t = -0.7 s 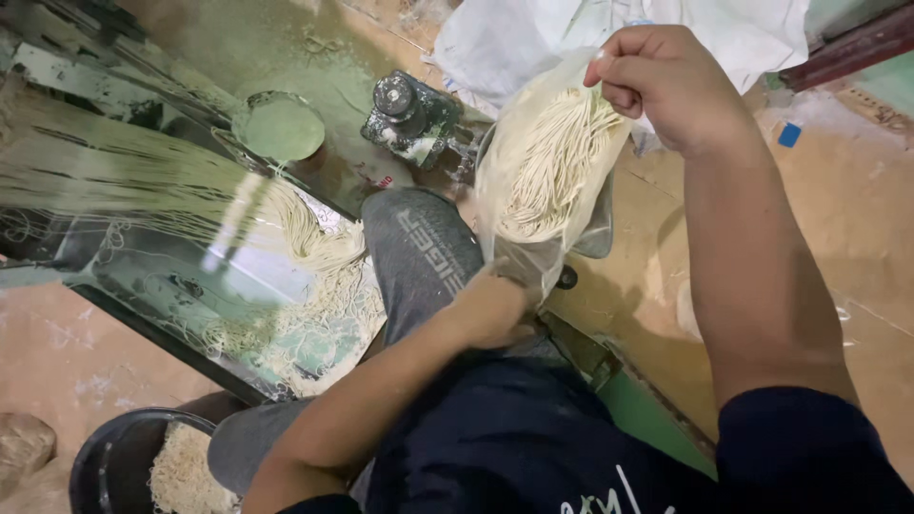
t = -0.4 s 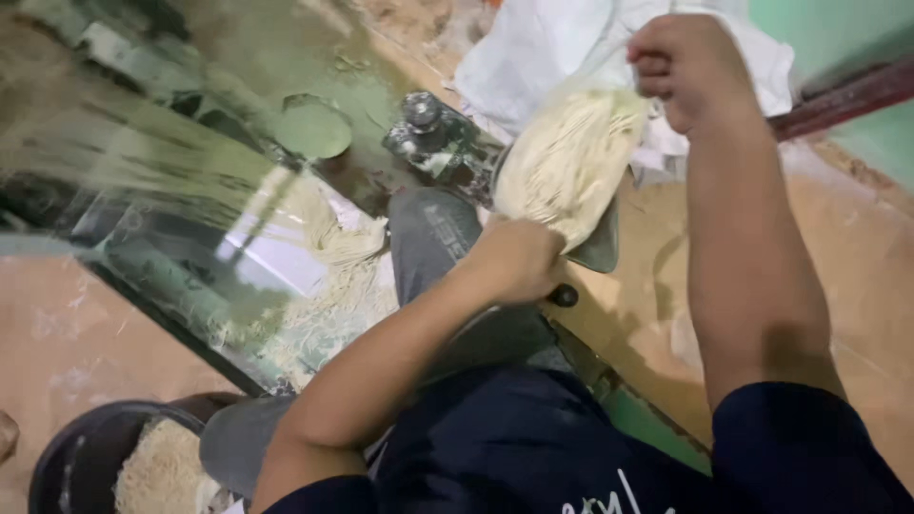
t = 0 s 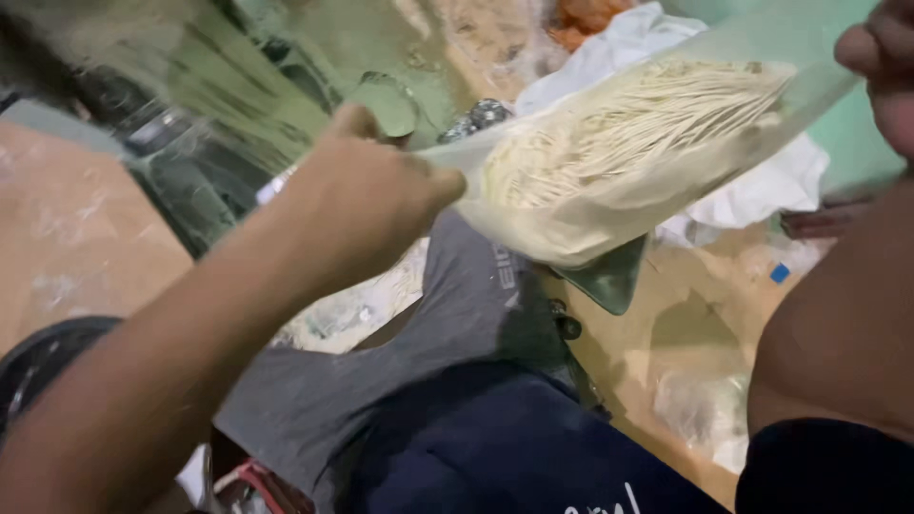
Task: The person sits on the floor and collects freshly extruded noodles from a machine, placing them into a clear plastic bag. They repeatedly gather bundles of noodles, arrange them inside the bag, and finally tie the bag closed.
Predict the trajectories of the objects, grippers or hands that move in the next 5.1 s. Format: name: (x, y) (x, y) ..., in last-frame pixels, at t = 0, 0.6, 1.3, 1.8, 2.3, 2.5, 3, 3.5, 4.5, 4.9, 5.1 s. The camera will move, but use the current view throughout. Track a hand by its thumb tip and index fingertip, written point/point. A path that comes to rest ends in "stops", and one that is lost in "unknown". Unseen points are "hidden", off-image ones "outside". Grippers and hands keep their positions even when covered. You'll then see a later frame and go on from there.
clear plastic bag of noodles: (628, 150) (272, 314) (269, 328) (275, 310) (248, 308) (245, 312) (246, 312) (229, 368) (256, 314) (250, 310) (255, 306)
left hand: (441, 207)/(422, 222) (202, 373)/(197, 387) (242, 382)/(245, 323) (318, 336)/(312, 284) (263, 370)/(252, 298) (229, 398)/(196, 406) (109, 391)/(131, 385) (244, 252)/(236, 279) (300, 351)/(301, 322) (299, 321)/(320, 327) (303, 309)/(326, 316)
right hand: outside/(900, 3) (349, 262)/(344, 271) (313, 318)/(297, 318) (302, 289)/(284, 289) (299, 269)/(287, 269) (313, 251)/(296, 254) (310, 242)/(293, 242) (208, 467)/(228, 458) (282, 303)/(289, 302) (312, 355)/(310, 328) (316, 322)/(312, 314)

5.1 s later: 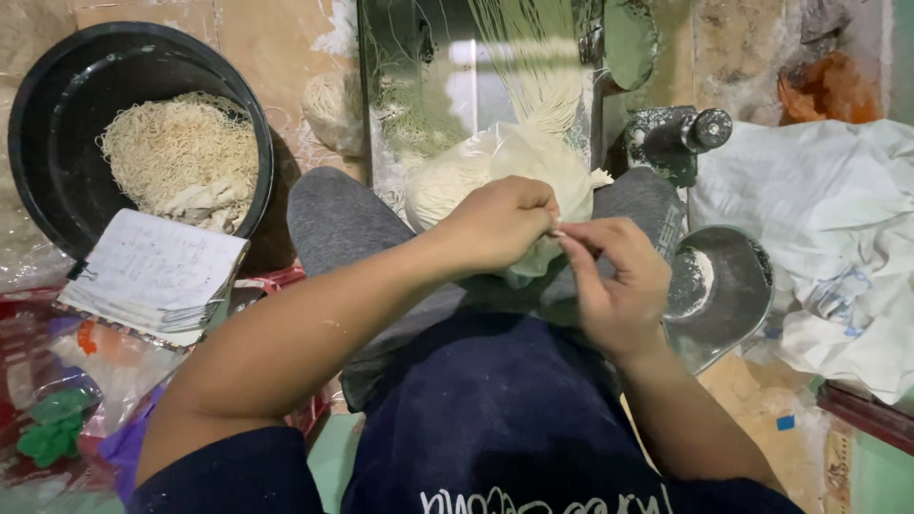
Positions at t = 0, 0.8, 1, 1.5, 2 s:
left hand: (548, 216)/(549, 234) (450, 228)/(467, 218) (474, 226)/(470, 225) (508, 243)/(510, 236) (502, 229)/(500, 217)
right hand: (560, 238)/(562, 229) (565, 242)/(579, 255) (541, 279)/(557, 283) (519, 231)/(490, 195) (509, 230)/(486, 194)

